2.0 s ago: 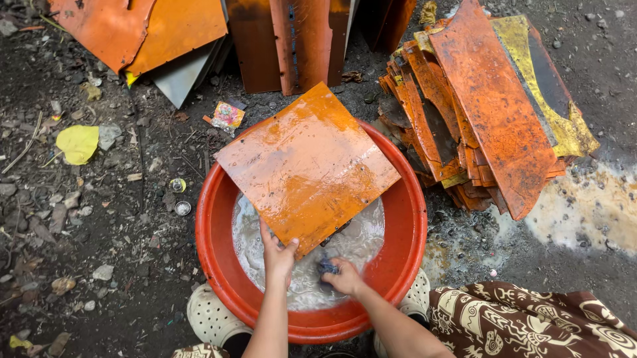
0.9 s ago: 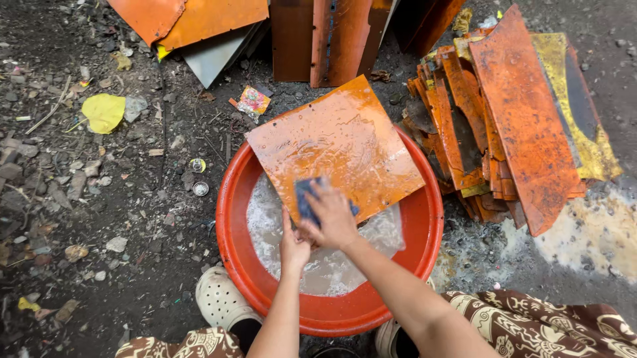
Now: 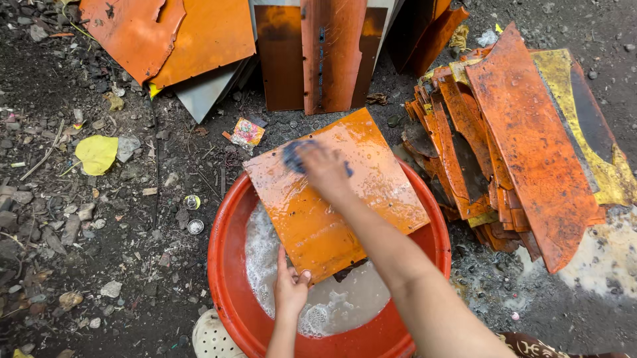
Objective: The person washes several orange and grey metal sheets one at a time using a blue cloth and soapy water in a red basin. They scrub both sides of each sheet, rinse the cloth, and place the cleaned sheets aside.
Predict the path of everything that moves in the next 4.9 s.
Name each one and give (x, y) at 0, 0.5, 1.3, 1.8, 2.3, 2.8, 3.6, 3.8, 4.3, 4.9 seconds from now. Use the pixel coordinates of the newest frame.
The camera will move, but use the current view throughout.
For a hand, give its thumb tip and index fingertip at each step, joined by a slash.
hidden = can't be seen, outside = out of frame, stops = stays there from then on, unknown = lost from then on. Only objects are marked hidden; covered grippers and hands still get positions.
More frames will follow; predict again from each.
square orange metal sheet: (336, 194) (301, 226) (295, 240) (297, 245) (300, 230) (303, 199) (306, 204) stops
blue cloth: (299, 157) (351, 171) (351, 200) (344, 204) (369, 198) (383, 232) (348, 179) (328, 166) (350, 152) (356, 169)
left hand: (308, 274)/(279, 247) (328, 261)/(302, 221) (361, 273)/(331, 213) (361, 275)/(333, 216) (339, 288)/(329, 230) (355, 269)/(325, 221) (363, 268)/(335, 225) stops
right hand: (313, 165)/(300, 149) (351, 182)/(354, 167) (357, 218)/(353, 198) (348, 219)/(342, 201) (361, 191)/(372, 186) (381, 235)/(389, 228) (351, 188)/(348, 168) (327, 177)/(321, 159) (355, 156)/(350, 137) (361, 183)/(359, 160)

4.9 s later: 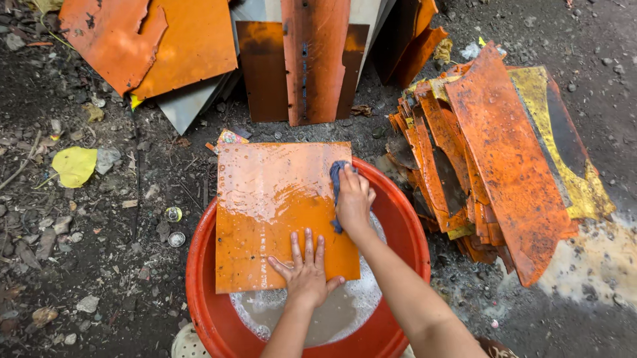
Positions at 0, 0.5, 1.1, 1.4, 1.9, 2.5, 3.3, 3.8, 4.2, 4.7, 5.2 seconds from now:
square orange metal sheet: (287, 217) (283, 211) (284, 215) (311, 180) (309, 87) stops
blue cloth: (339, 181) (357, 285) (358, 297) (360, 281) (360, 281) (360, 281) (360, 281) (360, 281) (357, 283) (331, 313) (324, 245)
long pointed orange metal sheet: (506, 162) (506, 162) (506, 162) (506, 162) (506, 162) (493, 161) (431, 172) (318, 226) (315, 246) (318, 233) (312, 231)
left hand: (344, 282)/(318, 236) (334, 287)/(312, 240) (228, 289)/(206, 284) (248, 244)/(246, 232) (263, 116)/(258, 103) (293, 248)/(290, 237) (304, 260)/(301, 247) (279, 258)/(269, 243) (296, 273)/(273, 247) (304, 280)/(311, 250) (315, 277)/(314, 252)
right hand: (344, 195)/(343, 172) (362, 284)/(365, 267) (350, 263)/(348, 262) (388, 220)/(380, 219) (418, 130)/(412, 118) (503, 262)/(501, 257) (435, 285)/(442, 273) (424, 251)/(421, 245) (369, 281)/(369, 269) (346, 313)/(339, 306) (339, 272)/(333, 236)

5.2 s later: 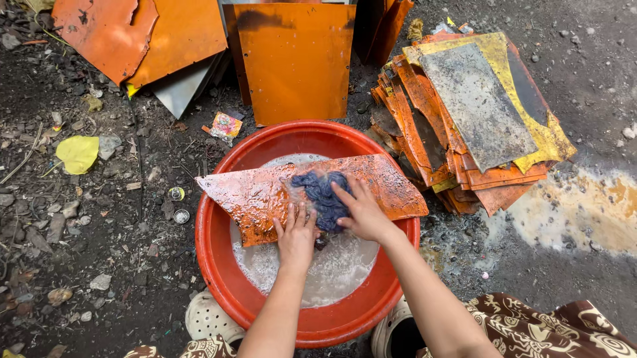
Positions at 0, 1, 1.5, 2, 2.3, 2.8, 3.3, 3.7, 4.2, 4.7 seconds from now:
blue cloth: (323, 197) (340, 182) (335, 202) (347, 177) (338, 202) (378, 198) (351, 188) (374, 227) (362, 255) (330, 188)
long pointed orange metal sheet: (311, 197) (306, 192) (309, 197) (306, 189) (307, 194) (306, 196) (271, 181) (299, 180) (317, 183) (333, 176)
left hand: (317, 235)/(314, 212) (315, 234)/(308, 210) (314, 232)/(308, 205) (315, 234)/(308, 207) (314, 235)/(308, 210) (242, 237)/(227, 237) (226, 217)/(217, 208) (262, 203)/(254, 191) (297, 191)/(289, 177) (302, 181)/(295, 166)
right hand: (338, 223)/(330, 190) (351, 198)/(335, 179) (342, 215)/(328, 199) (333, 201)/(331, 179) (339, 224)/(328, 204) (374, 215)/(368, 198) (351, 202)/(349, 186) (366, 246)/(376, 231) (363, 249)/(367, 238) (322, 202)/(324, 183)

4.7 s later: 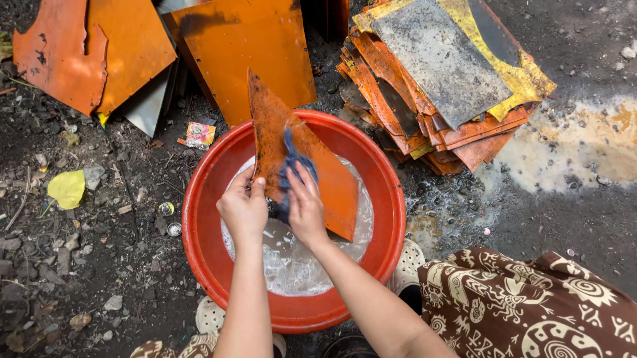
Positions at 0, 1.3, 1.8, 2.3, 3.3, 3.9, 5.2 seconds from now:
blue cloth: (296, 177) (344, 231) (357, 219) (360, 215) (308, 132) (278, 145) (313, 151)
long pointed orange metal sheet: (299, 164) (330, 156) (322, 166) (300, 164) (295, 170) (297, 163) (298, 166)
left hand: (260, 177)/(251, 164) (325, 199)/(321, 200) (292, 171)/(292, 171) (289, 189)/(270, 170) (326, 224)/(290, 182) (324, 223)/(294, 185) (326, 224)/(281, 186)
right hand: (292, 192)/(291, 173) (344, 235)/(346, 218) (365, 209)/(367, 196) (356, 242)/(349, 218) (298, 153)/(289, 129) (272, 171)/(262, 148) (316, 170)/(302, 145)

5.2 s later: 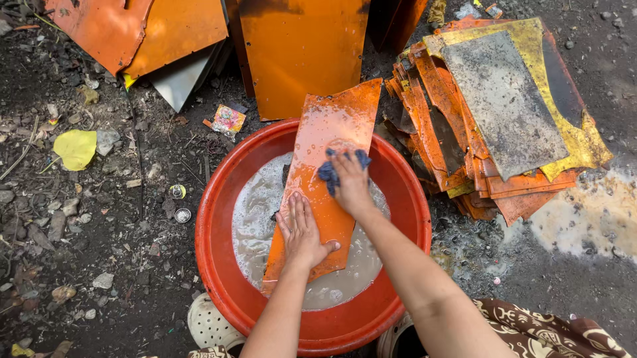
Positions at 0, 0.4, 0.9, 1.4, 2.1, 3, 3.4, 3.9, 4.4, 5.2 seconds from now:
blue cloth: (341, 169) (346, 166) (354, 209) (351, 218) (344, 178) (333, 201) (343, 199) (370, 232) (328, 268) (304, 227)
long pointed orange metal sheet: (323, 181) (326, 178) (325, 174) (333, 182) (321, 162) (321, 137) (317, 139) (321, 138) (323, 143) (323, 134)
left hand: (339, 247)/(301, 198) (340, 247)/(304, 199) (305, 229)/(278, 196) (296, 200)/(290, 171) (290, 200)/(272, 178) (299, 235)/(291, 223) (298, 235)/(286, 223) (299, 239)/(291, 224) (299, 245)/(290, 227) (297, 245)/(298, 234)
right hand: (339, 188)/(332, 160) (346, 181)/(339, 156) (354, 211)/(361, 187) (347, 217)/(358, 205) (345, 186)/(354, 165) (328, 218)/(316, 198) (348, 213)/(338, 197) (361, 250)/(365, 227) (339, 275)/(325, 259) (310, 250)/(295, 230)

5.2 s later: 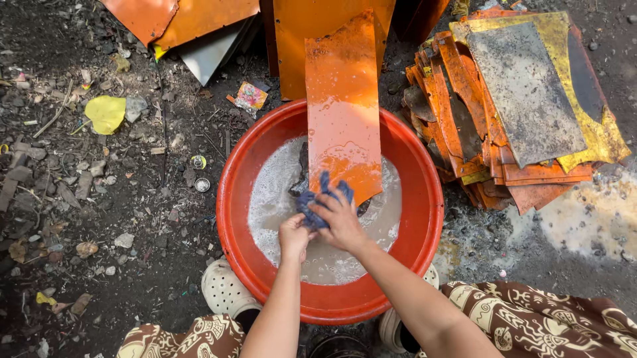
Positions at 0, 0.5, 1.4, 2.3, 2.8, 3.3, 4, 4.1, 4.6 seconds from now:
blue cloth: (322, 201) (323, 205) (332, 193) (353, 165) (345, 159) (373, 143) (369, 154) (364, 156) (394, 160)
long pointed orange metal sheet: (343, 114) (343, 112) (341, 111) (331, 144) (299, 172) (290, 176) stops
left hand: (312, 221)/(313, 211) (308, 219)/(308, 212) (316, 217)/(309, 201) (265, 214)/(263, 198) (220, 189)/(211, 172) (325, 208)/(326, 175) (322, 212)/(330, 183) (321, 212)/(330, 182) (303, 206)/(329, 179)
right hand: (327, 223)/(315, 203) (323, 231)/(315, 212) (331, 209)/(326, 191) (364, 187)/(349, 164) (341, 184)/(337, 158) (369, 163)/(367, 141) (365, 174)/(363, 153) (363, 177)/(357, 157) (394, 187)/(393, 163)

